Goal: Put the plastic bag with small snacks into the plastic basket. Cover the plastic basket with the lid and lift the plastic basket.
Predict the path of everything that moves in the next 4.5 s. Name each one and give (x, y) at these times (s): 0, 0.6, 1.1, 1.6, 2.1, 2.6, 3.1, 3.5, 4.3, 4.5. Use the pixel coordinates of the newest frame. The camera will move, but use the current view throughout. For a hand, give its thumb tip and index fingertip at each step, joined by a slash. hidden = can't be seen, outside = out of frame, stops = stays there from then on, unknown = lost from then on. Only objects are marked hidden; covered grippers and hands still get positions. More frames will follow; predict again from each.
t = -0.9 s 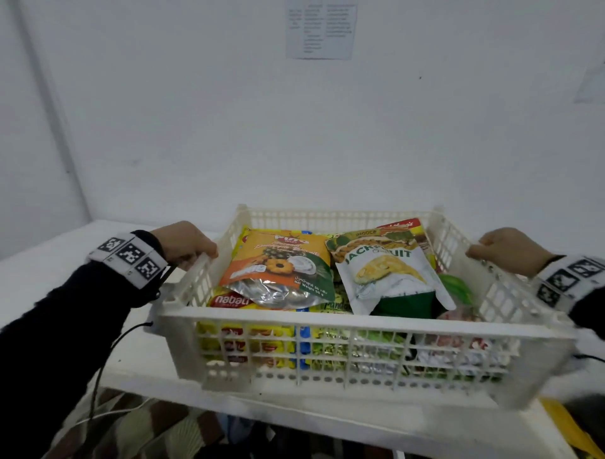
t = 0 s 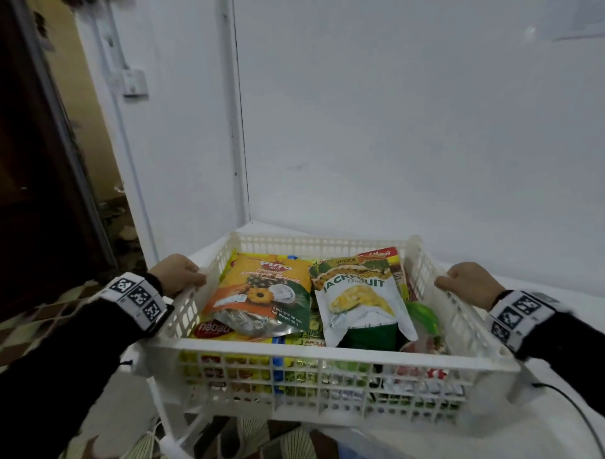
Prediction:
white plastic basket of snacks: (320, 326) (333, 272) (335, 268) stops
translucent lattice basket lid: hidden hidden hidden hidden outside outside outside outside (379, 235) (373, 239)
left hand: (204, 279)/(195, 287) (256, 224)/(249, 225) (263, 221)/(258, 220) (298, 184)/(303, 184) (538, 344)/(529, 337) unknown
right hand: (436, 283)/(461, 280) (425, 251)/(439, 253) (418, 241)/(430, 256) (458, 269)/(454, 269) outside outside outside outside (461, 244)/(482, 239) (441, 238)/(464, 224)

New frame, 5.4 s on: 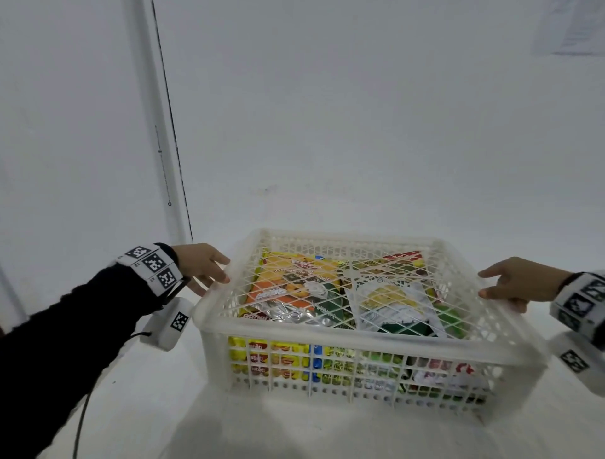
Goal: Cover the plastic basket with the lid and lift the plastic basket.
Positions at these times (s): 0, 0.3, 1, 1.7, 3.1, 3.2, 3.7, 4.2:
white plastic basket of snacks: (354, 324) (354, 324) (350, 325) (370, 340) hidden hidden hidden outside
translucent lattice basket lid: (354, 287) (355, 288) (343, 295) (364, 301) outside outside outside outside
left hand: (225, 282)/(226, 265) (226, 282)/(226, 266) (244, 268)/(239, 283) (278, 270)/(243, 290) outside outside outside outside
right hand: (477, 296)/(480, 274) (472, 306)/(483, 285) (462, 283)/(486, 299) (506, 311)/(545, 329) unknown

